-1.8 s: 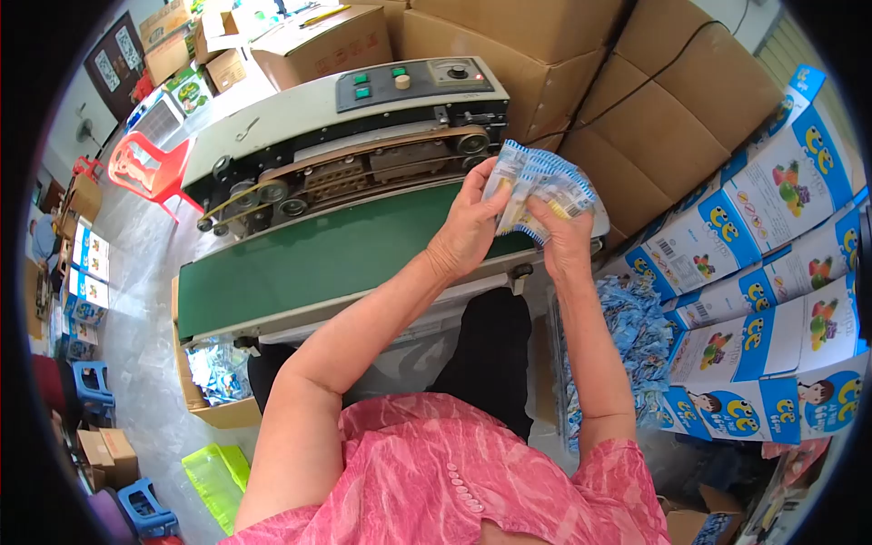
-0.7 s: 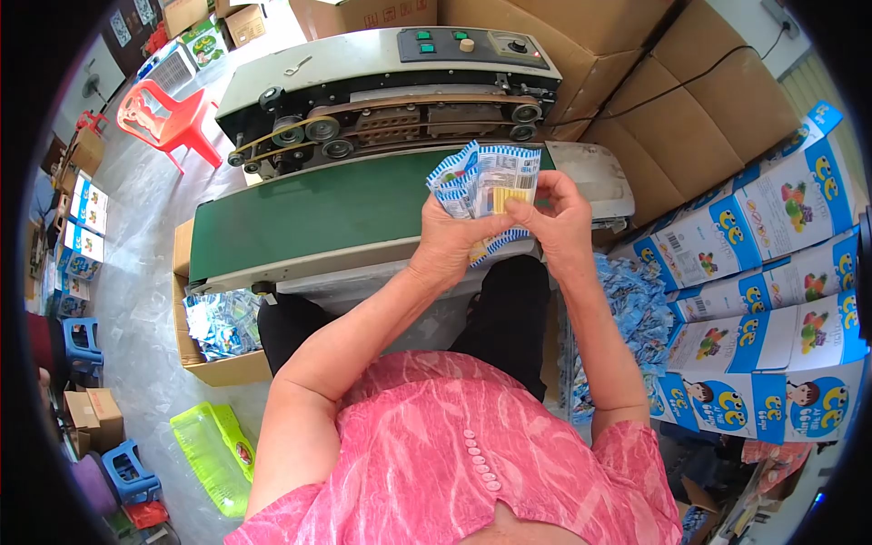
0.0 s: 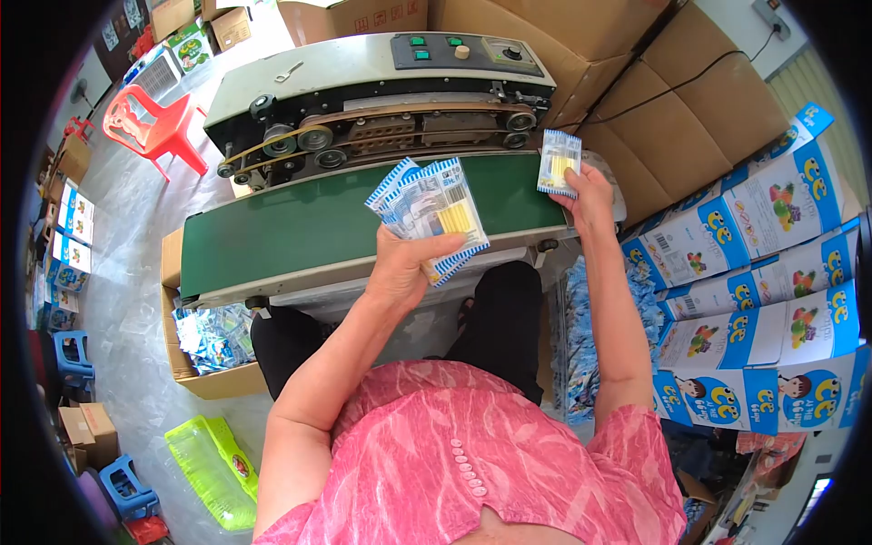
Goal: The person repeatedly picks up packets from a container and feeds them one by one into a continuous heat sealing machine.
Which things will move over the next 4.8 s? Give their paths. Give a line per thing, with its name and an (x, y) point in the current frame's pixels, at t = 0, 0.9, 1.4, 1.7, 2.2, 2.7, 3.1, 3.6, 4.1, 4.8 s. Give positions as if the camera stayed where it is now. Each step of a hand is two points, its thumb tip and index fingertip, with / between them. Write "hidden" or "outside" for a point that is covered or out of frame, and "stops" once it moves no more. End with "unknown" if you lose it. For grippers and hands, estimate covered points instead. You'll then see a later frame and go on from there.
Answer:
stack of blue-edged candy packets: (431, 218) (435, 209) (439, 210) (449, 212) (458, 214) (447, 208) (460, 213) (448, 212) (448, 210) (462, 214)
clear-backed yellow candy packet: (559, 162) (408, 151) (408, 151) (408, 151) hidden hidden hidden hidden hidden hidden
clear-backed yellow candy packet: hidden (504, 179) (517, 156) (457, 145) (457, 145) (457, 145) (457, 145) hidden hidden hidden
blue cartoon candy packet: hidden hidden hidden hidden (536, 164) (506, 156) (506, 156) (506, 156) (506, 156) hidden
clear-backed orange candy packet: hidden hidden hidden hidden (486, 191) (475, 185) (525, 177) (521, 155) (419, 154) (419, 154)
clear-backed yellow candy packet: hidden hidden hidden hidden hidden hidden hidden hidden (528, 172) (469, 149)
left hand: (462, 242)/(449, 197) (469, 218)/(457, 189) (462, 220)/(453, 193) (472, 223)/(465, 192) (476, 226)/(472, 196) (460, 220)/(456, 190) (479, 219)/(475, 195) (468, 218)/(461, 193) (467, 212)/(458, 188) (480, 216)/(470, 189)
right hand: (567, 166)/(564, 161) (514, 188)/(509, 187) (541, 149)/(543, 148) (486, 201)/(479, 202) (548, 179)/(545, 174) (533, 155)/(530, 155) (538, 188)/(527, 187) (538, 153)/(538, 155) (545, 181)/(533, 178) (497, 207)/(488, 197)

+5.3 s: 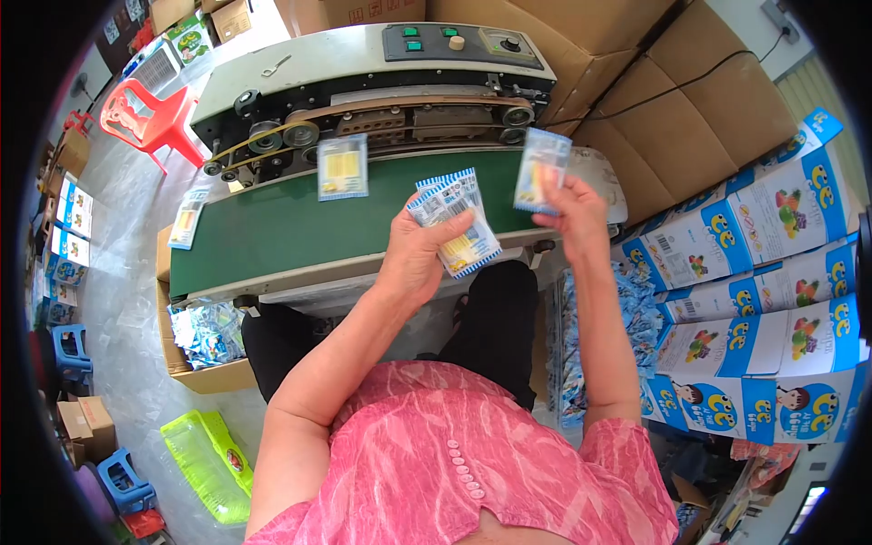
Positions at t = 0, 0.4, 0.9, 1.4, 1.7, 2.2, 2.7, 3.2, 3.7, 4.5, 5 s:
clear-backed multicolor candy packet: (542, 172) (516, 150) (406, 158) (406, 158) (406, 158) (406, 158) hidden hidden hidden hidden hidden
clear-backed yellow candy packet: hidden hidden (484, 201) (526, 149) (465, 153) (465, 153) (465, 153) hidden hidden hidden hidden
clear-backed yellow candy packet: hidden hidden hidden hidden (449, 211) (557, 170) (492, 153) (492, 153) (492, 153) hidden hidden
stack of blue cartoon candy packets: hidden hidden hidden hidden hidden hidden hidden hidden hidden (618, 382) (650, 405)
left hand: (472, 216)/(455, 189) (455, 207)/(444, 185) (466, 200)/(470, 186) (456, 208)/(454, 198) (467, 202)/(459, 189) (506, 226)/(502, 207) (510, 311)/(514, 294) (533, 346)/(539, 333) unknown
right hand: (544, 185)/(541, 180) (535, 152)/(541, 149) (506, 211)/(494, 206) (537, 150)/(536, 149) (479, 220)/(474, 214) (560, 182)/(557, 180) (567, 170)/(568, 169) (621, 391)/(634, 381) (604, 371)/(621, 373) (609, 385)/(616, 389) (646, 417)/(653, 402)

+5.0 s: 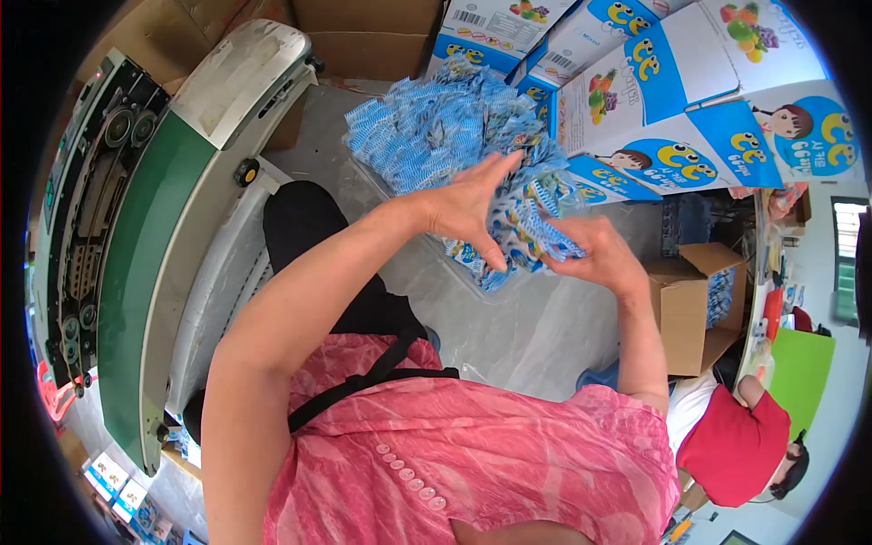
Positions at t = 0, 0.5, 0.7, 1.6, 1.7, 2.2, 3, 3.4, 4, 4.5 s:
stack of blue cartoon candy packets: (548, 232) (442, 117) (216, 35) (154, 86) (117, 157) (106, 301) (107, 338) (103, 333) (109, 332) (102, 336)
blue cartoon candy packet: hidden hidden hidden hidden hidden hidden (155, 118) (59, 288) stops
blue cartoon candy packet: hidden hidden hidden hidden hidden hidden hidden hidden (148, 123) (63, 292)
left hand: (500, 260)/(522, 160) (456, 190)/(416, 69) (246, 64)/(189, 18) (176, 129)/(139, 79) (145, 187)/(112, 145) (140, 326)/(112, 290) (133, 368)/(104, 322) (128, 365)/(100, 316) (132, 363)/(105, 312) (123, 356)/(97, 312)
right hand: (554, 252)/(550, 225) (467, 141)/(442, 65) (243, 60)/outside (160, 121)/(166, 66) (134, 169)/(132, 117) (104, 272)/(100, 258) (152, 113)/(161, 116) (78, 307)/(84, 305) (150, 110)/(159, 117) (87, 297)/(95, 290)

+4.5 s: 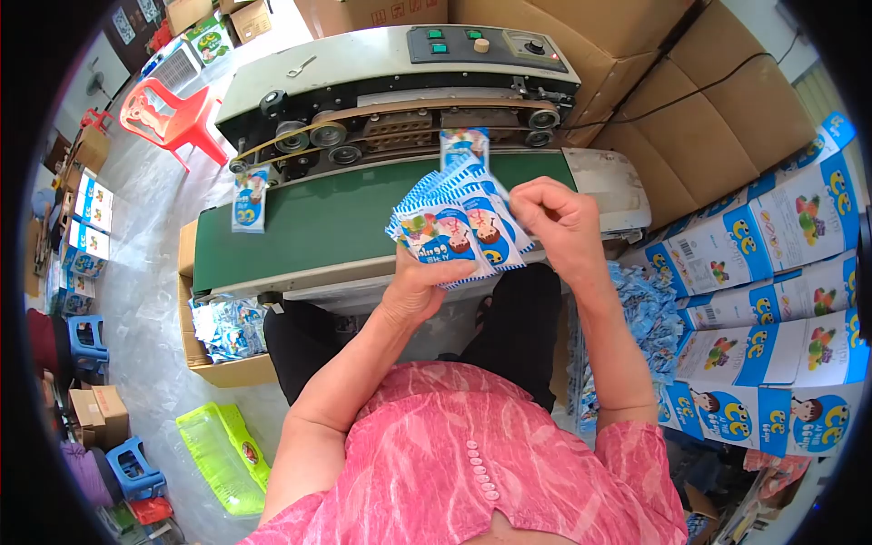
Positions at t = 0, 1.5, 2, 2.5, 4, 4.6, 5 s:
stack of blue cartoon candy packets: (456, 225) (475, 216) (460, 215) (455, 209) (460, 219) (460, 222) (466, 229)
blue cartoon candy packet: hidden (539, 175) (539, 156) (427, 148) hidden hidden hidden
blue cartoon candy packet: hidden hidden hidden (571, 170) (305, 184) (305, 184) hidden
blue cartoon candy packet: hidden hidden hidden hidden hidden (554, 149) (476, 145)
left hand: (474, 267)/(460, 203) (497, 249)/(474, 197) (480, 246)/(458, 195) (478, 236)/(455, 192) (482, 258)/(472, 202) (481, 257)/(474, 207) (492, 262)/(485, 208)
right hand: (513, 204)/(506, 204) (549, 197)/(546, 190) (567, 153)/(568, 154) (585, 180)/(580, 181) (524, 194)/(519, 193) (567, 155)/(562, 158) (528, 203)/(517, 206)

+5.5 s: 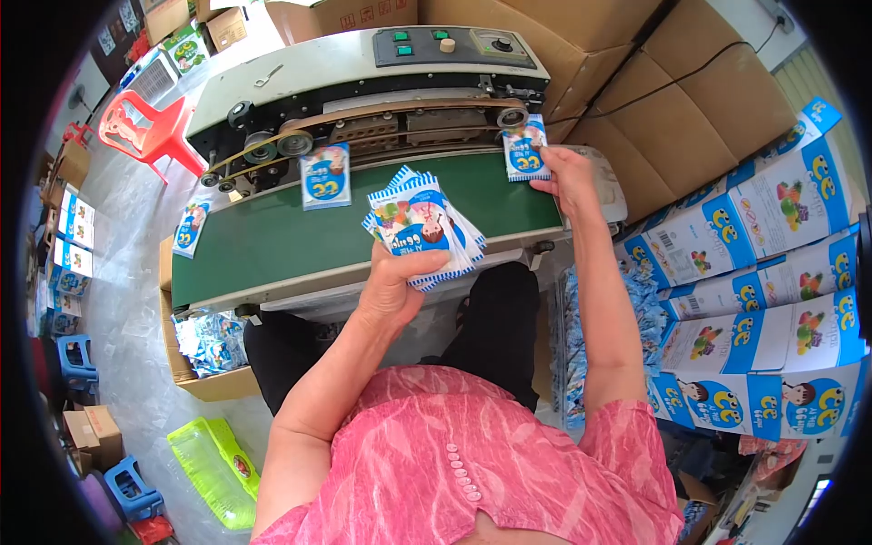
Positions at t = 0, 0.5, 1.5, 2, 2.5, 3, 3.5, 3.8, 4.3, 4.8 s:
blue cartoon candy packet: (525, 149) (418, 151) (418, 151) hidden hidden hidden hidden hidden hidden hidden
blue cartoon candy packet: hidden hidden hidden (512, 178) (504, 153) (504, 153) (504, 153) (504, 153) (504, 153) hidden
blue cartoon candy packet: hidden hidden hidden hidden hidden (545, 165) (458, 158) stops
blue cartoon candy packet: hidden hidden hidden hidden hidden hidden hidden (474, 187) (525, 146) (415, 155)
left hand: (444, 258)/(434, 210) (458, 255)/(446, 209) (446, 246)/(434, 202) (455, 245)/(442, 205) (447, 243)/(434, 202) (448, 245)/(435, 206) (448, 242)/(436, 202) (459, 243)/(450, 205) (458, 237)/(442, 204) (463, 235)/(454, 204)
right hand: (543, 148)/(534, 151) (477, 229)/(465, 223) (540, 148)/(549, 144) (527, 192)/(521, 186) (531, 148)/(530, 147) (551, 164)/(544, 167) (467, 215)/(463, 213) (495, 205)/(490, 200) (530, 152)/(526, 155) (479, 194)/(472, 192)

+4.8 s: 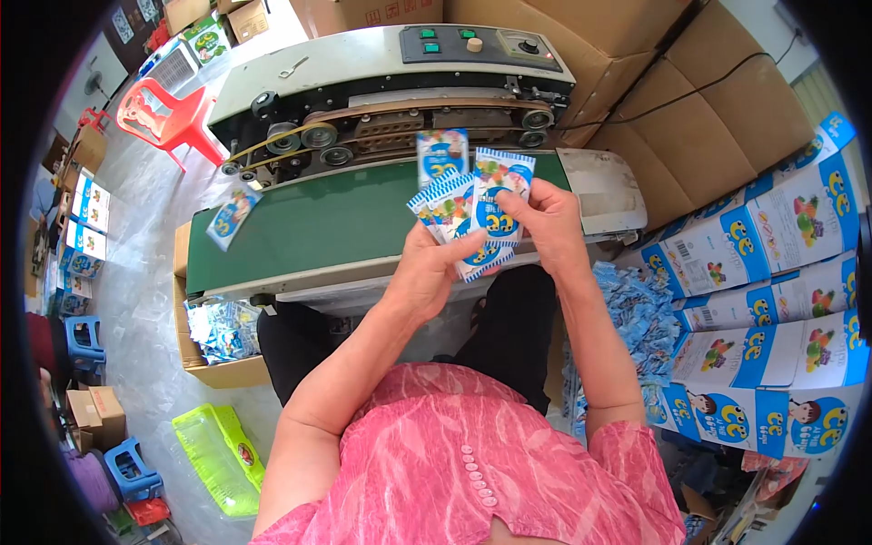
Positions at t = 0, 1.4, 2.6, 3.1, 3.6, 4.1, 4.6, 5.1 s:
stack of blue cartoon candy packets: (455, 222) (449, 205) (442, 209) (347, 196) (390, 228) hidden hidden hidden
blue cartoon candy packet: (500, 193) (336, 170) (336, 170) (336, 170) hidden hidden hidden hidden
blue cartoon candy packet: hidden (542, 152) (477, 158) (477, 158) (492, 170) (528, 157) (406, 168) (406, 168)
blue cartoon candy packet: hidden hidden hidden hidden hidden (444, 228) (580, 174) (500, 155)
left hand: (487, 235)/(479, 203) (476, 215)/(461, 192) (449, 211)/(452, 196) (354, 191)/(358, 183) (394, 231)/(399, 214) (447, 233)/(450, 216) (487, 247)/(483, 219) (528, 332)/(532, 315)
right hand: (504, 195)/(497, 192) (557, 147)/(557, 147) (525, 151)/(537, 161) (399, 170)/(406, 176) (503, 175)/(493, 176) (542, 152)/(538, 156) (583, 176)/(575, 178) (600, 184)/(596, 187)

